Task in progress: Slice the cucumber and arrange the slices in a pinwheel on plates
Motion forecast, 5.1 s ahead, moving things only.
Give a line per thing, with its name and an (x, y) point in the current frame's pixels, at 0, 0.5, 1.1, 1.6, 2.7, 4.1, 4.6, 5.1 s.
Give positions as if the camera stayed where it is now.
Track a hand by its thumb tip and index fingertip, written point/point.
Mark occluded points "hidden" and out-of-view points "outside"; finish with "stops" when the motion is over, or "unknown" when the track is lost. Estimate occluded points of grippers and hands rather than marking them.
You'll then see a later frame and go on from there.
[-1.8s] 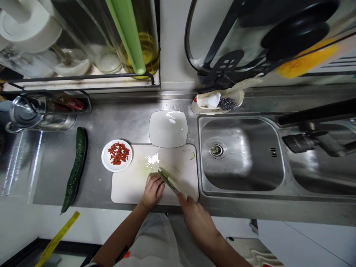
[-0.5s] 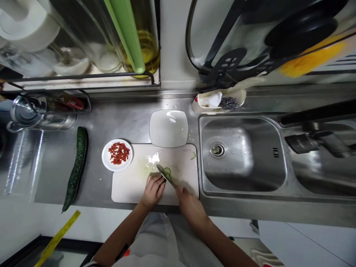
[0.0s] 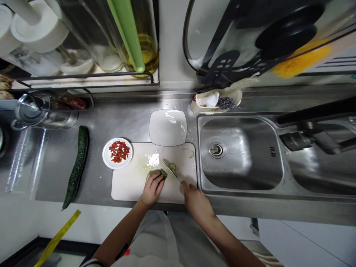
kitchen knife with black handle: (176, 175) (173, 177) (175, 180) (174, 184) (175, 189) (172, 185) (171, 183) (169, 180)
left hand: (162, 182)/(163, 176) (165, 186)/(166, 179) (164, 175)/(167, 168) (162, 182)/(163, 176) stops
right hand: (190, 193)/(183, 185) (190, 192)/(181, 178) (193, 200)/(182, 185) (191, 204)/(181, 191) (195, 211)/(182, 196) (189, 202)/(179, 195) (187, 198)/(179, 193) (184, 195)/(176, 190)

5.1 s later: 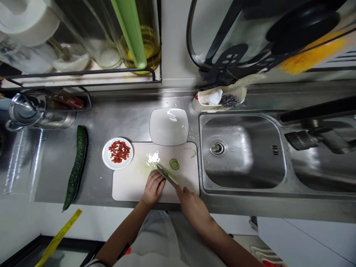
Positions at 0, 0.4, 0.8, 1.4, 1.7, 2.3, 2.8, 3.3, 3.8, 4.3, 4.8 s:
kitchen knife with black handle: (170, 180) (169, 178) (172, 177) (177, 190) (177, 190) (176, 189) (174, 187) (173, 185) (171, 182) (169, 178) (174, 177)
right hand: (186, 195)/(178, 190) (183, 192)/(176, 187) (187, 195)/(179, 187) (197, 211)/(185, 200) (196, 209)/(185, 201) (195, 206)/(185, 202) (191, 203)/(183, 200) (190, 200)/(182, 197) (187, 196)/(179, 192) (184, 193)/(176, 188) (189, 193)/(182, 188)

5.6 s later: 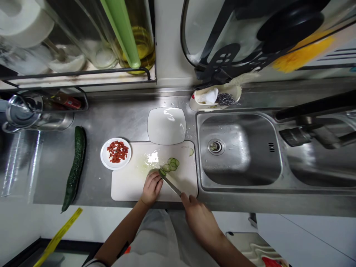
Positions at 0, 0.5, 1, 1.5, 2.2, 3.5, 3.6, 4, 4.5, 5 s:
kitchen knife with black handle: (174, 188) (173, 187) (172, 186) (171, 184) (168, 180) (171, 180) (173, 184) (175, 189) stops
right hand: (192, 205)/(183, 199) (190, 203)/(182, 199) (190, 202)/(181, 198) (188, 198)/(180, 195) (184, 194)/(177, 192) (187, 197)/(181, 192) (190, 201)/(182, 197) (192, 207)/(183, 201) (192, 206)/(183, 201) (191, 203)/(182, 201)

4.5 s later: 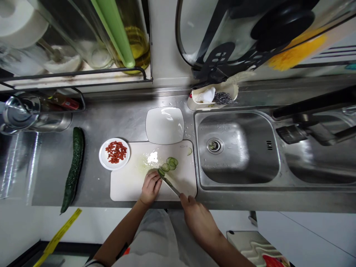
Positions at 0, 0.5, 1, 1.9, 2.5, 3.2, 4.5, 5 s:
kitchen knife with black handle: (173, 188) (172, 187) (170, 185) (168, 181) (166, 178) (167, 175) (173, 188) (172, 187)
right hand: (191, 205)/(182, 200) (189, 202)/(181, 200) (187, 200)/(180, 197) (183, 194)/(178, 192) (180, 191)/(175, 189) (181, 189)/(175, 185) (190, 205)/(182, 201) (189, 202)/(182, 200)

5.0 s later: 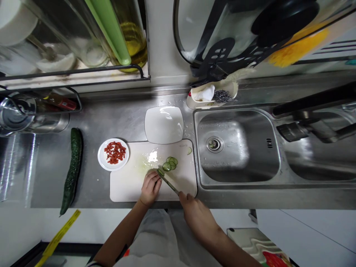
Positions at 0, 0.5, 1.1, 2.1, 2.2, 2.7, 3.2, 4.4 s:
kitchen knife with black handle: (172, 187) (170, 185) (168, 182) (165, 177) (165, 178) (172, 174) (174, 189) (172, 187)
right hand: (189, 202)/(182, 200) (187, 200)/(180, 197) (184, 197)/(179, 195) (178, 190)/(174, 188) (179, 190)/(173, 188) (187, 191)/(181, 186) (192, 207)/(183, 201) (189, 203)/(182, 199)

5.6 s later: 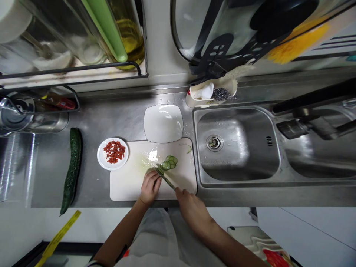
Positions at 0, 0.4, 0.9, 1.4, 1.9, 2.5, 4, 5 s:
kitchen knife with black handle: (169, 182) (168, 182) (167, 180) (165, 176) (167, 175) (167, 177) (183, 188) hidden
short cut cucumber piece: (152, 171) (153, 171) (152, 172) (152, 171) (157, 178) (117, 183) (114, 187) (114, 187)
left hand: (159, 179)/(160, 175) (160, 179)/(160, 175) (159, 179)/(161, 175) (160, 179)/(161, 175) (161, 180)/(160, 174) (122, 182)/(116, 177) (172, 179)/(174, 173) (156, 170)/(158, 172)
right hand: (185, 197)/(179, 194) (184, 195)/(179, 193) (181, 191)/(176, 190) (179, 188)/(175, 188) (180, 188)/(174, 185) (182, 189)/(176, 183) (200, 203)/(190, 190) unknown

